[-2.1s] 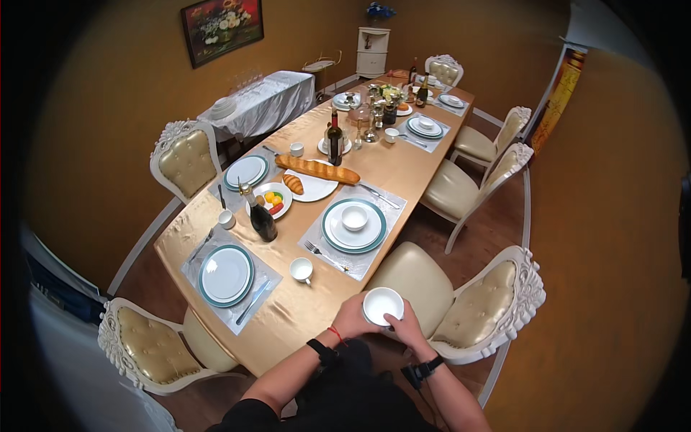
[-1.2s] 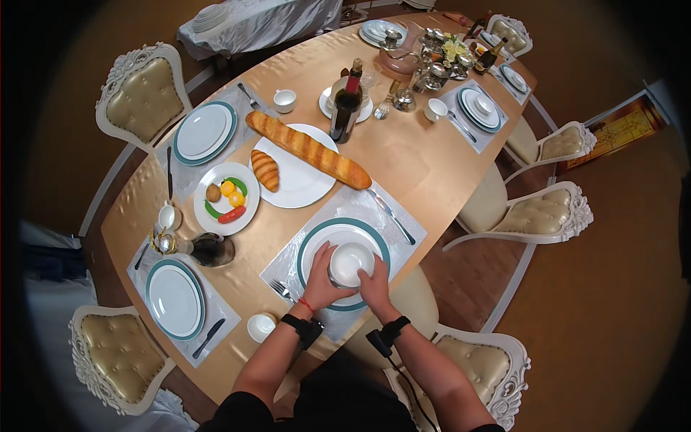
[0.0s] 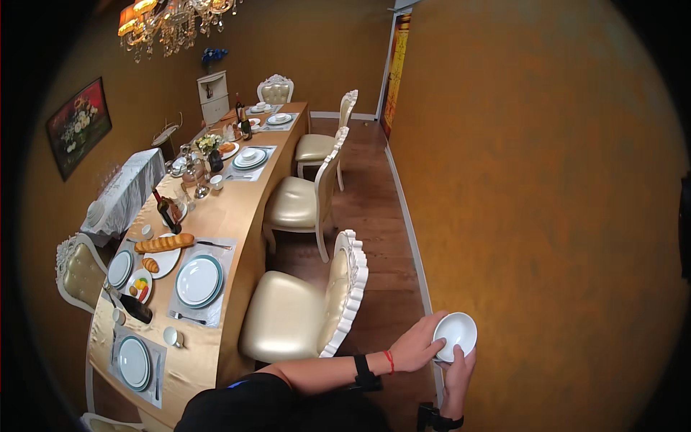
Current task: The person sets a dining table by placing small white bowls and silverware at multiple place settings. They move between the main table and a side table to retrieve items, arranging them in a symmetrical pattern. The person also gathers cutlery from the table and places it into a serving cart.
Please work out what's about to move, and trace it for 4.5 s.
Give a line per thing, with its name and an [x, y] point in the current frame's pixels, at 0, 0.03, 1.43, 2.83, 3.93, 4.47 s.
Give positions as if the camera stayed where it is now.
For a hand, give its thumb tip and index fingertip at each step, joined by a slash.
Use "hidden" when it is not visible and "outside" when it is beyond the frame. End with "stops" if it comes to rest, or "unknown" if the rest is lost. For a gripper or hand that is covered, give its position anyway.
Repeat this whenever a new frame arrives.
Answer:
stack of small white bowls: [455, 336] [455, 334] [392, 161] [291, 125] [249, 160] [278, 118]
left hand: [440, 341]/[444, 315] [442, 337]/[445, 313] [390, 153]/[382, 156] [289, 127]/[284, 129] [249, 164]/[244, 170] [274, 118]/[271, 120]
right hand: [456, 348]/[462, 334] [456, 345]/[462, 332] [396, 162]/[396, 166] [296, 124]/[292, 125] [253, 150]/[247, 155] [280, 115]/[279, 117]

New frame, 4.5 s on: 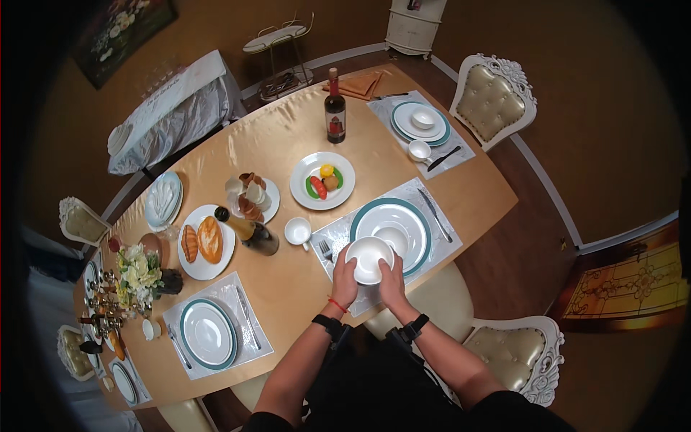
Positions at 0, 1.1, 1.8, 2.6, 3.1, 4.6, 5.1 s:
stack of small white bowls: [369, 260] [378, 273] outside [572, 407] [604, 344] [443, 106] [420, 116]
left hand: [350, 261]/[351, 246] [352, 271]/[364, 261] outside [579, 406]/[581, 394] [606, 339]/[607, 330] [441, 113]/[436, 110] [420, 119]/[407, 118]
right hand: [379, 262]/[385, 248] [403, 270]/[401, 256] outside/[479, 429] [570, 413]/[571, 402] [607, 351]/[603, 340] [449, 101]/[438, 104] [422, 108]/[410, 112]

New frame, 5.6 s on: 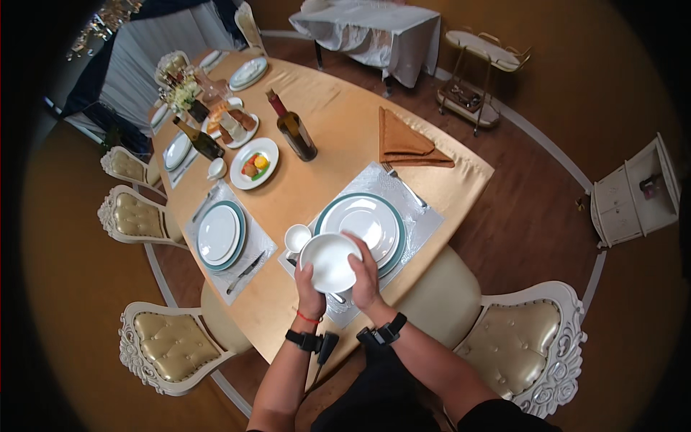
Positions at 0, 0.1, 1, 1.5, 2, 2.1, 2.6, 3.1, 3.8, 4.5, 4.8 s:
stack of small white bowls: [330, 262] [311, 292] outside [626, 351] [649, 253] [644, 233] [564, 119] [481, 73] [346, 51] [274, 82] [279, 84]
left hand: [306, 264]/[317, 248] [285, 297]/[298, 275] outside [620, 340]/[619, 332] [647, 237]/[646, 241] [641, 216]/[640, 220] [549, 111]/[551, 113] [462, 72]/[466, 70] [332, 60]/[337, 56] [268, 91]/[266, 93] [272, 92]/[271, 96]
right hand: [351, 256]/[345, 235] [333, 286]/[324, 263] outside [642, 354]/[636, 344] [657, 252]/[649, 240] [653, 231]/[644, 221] [572, 115]/[559, 115] [483, 65]/[472, 68] [350, 45]/[342, 51] [278, 79]/[269, 87] [281, 82]/[272, 91]

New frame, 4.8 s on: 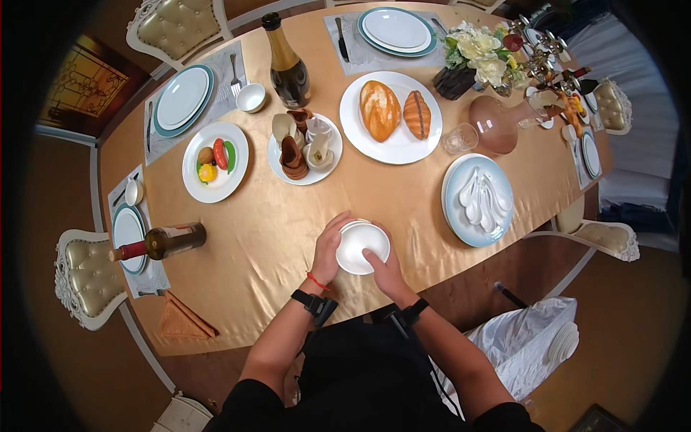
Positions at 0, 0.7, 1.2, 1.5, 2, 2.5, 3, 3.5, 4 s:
stack of small white bowls: [362, 248] [342, 252] [345, 254] [358, 252] [411, 218] [411, 219] [453, 225] [405, 214] [406, 218]
left hand: [336, 231]/[352, 222] [315, 247]/[311, 241] [320, 250]/[315, 239] [332, 242]/[328, 229] [392, 207]/[390, 201] [393, 204]/[378, 188] [412, 239]/[417, 197] [412, 241]/[411, 188] [406, 233]/[397, 179]
right hand: [363, 253]/[372, 226] [357, 271]/[362, 236] [359, 260]/[359, 236] [376, 248]/[372, 231] [418, 223]/[416, 218] [429, 218]/[426, 221] [464, 232]/[463, 227] [408, 226]/[405, 221] [409, 225]/[406, 213]

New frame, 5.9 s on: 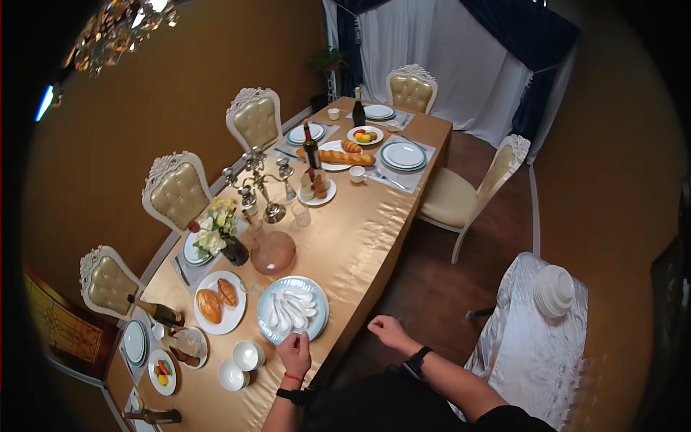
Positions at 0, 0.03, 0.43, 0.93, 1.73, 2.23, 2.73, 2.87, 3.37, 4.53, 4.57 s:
white teacup: [357, 174] [357, 174] [357, 174] [357, 174] [357, 174] [358, 179] [374, 165] [377, 161] [375, 160] [548, 353] [550, 352]
white teacup: hidden hidden hidden [394, 127] [394, 127] [394, 127] [394, 127] [394, 128] [394, 120] [540, 365] [542, 365]
left hand: [304, 333]/[304, 343] [315, 330]/[313, 339] [400, 292]/[393, 299] [443, 224]/[438, 231] [371, 191]/[365, 199] [363, 192]/[370, 195] [377, 185]/[385, 188] [380, 182]/[387, 185] [382, 179]/[383, 182] [529, 356]/[519, 353] [532, 355]/[521, 352]
right hand: [368, 325]/[371, 326] [380, 323]/[381, 325] [441, 317]/[439, 319] [476, 266]/[474, 268] [423, 190]/[423, 193] [417, 158]/[416, 161] [403, 138]/[403, 140] [398, 137]/[399, 139] [397, 131]/[396, 134] [512, 369]/[509, 365] [516, 369]/[512, 365]

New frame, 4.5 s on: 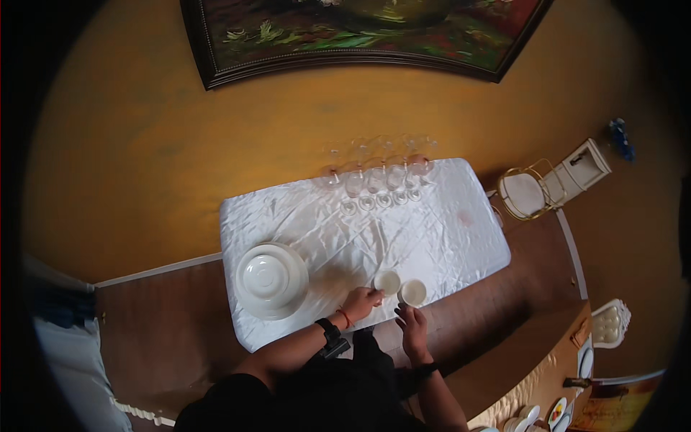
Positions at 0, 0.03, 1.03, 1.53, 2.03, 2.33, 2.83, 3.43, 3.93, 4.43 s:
white teacup: [387, 282] [379, 276] [317, 241] [329, 229] hidden hidden hidden hidden hidden hidden
white teacup: [412, 292] [406, 284] [343, 229] [348, 223] hidden hidden hidden hidden hidden hidden
left hand: [382, 291]/[379, 303] [375, 285]/[373, 297] [314, 254]/[314, 263] [365, 280]/[355, 288] [432, 387]/[421, 381] outside/[436, 428] [487, 419]/[486, 415] [543, 357]/[541, 355] [580, 349]/[578, 347] [578, 385]/[577, 383]
right hand: [410, 307]/[400, 308] [404, 299]/[394, 300] [336, 252]/[336, 256] [384, 291]/[381, 294] [426, 406]/[423, 405] outside outside [535, 381]/[533, 381] [562, 388]/[561, 387] [543, 425]/[540, 426]

